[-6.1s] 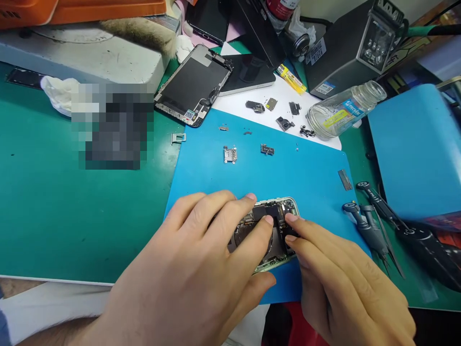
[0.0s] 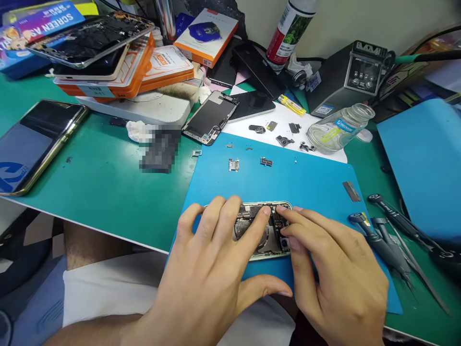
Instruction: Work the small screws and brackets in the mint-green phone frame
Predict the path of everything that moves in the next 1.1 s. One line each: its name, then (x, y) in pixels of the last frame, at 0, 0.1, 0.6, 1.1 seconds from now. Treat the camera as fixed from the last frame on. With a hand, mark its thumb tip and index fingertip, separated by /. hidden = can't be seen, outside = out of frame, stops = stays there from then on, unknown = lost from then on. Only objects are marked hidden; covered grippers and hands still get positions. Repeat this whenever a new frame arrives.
left hand: (284, 279)/(267, 212) (284, 277)/(267, 212) (278, 266)/(265, 209) (252, 251)/(262, 210)
right hand: (292, 236)/(279, 225) (292, 237)/(277, 225) (299, 237)/(285, 229) (282, 228)/(272, 208)

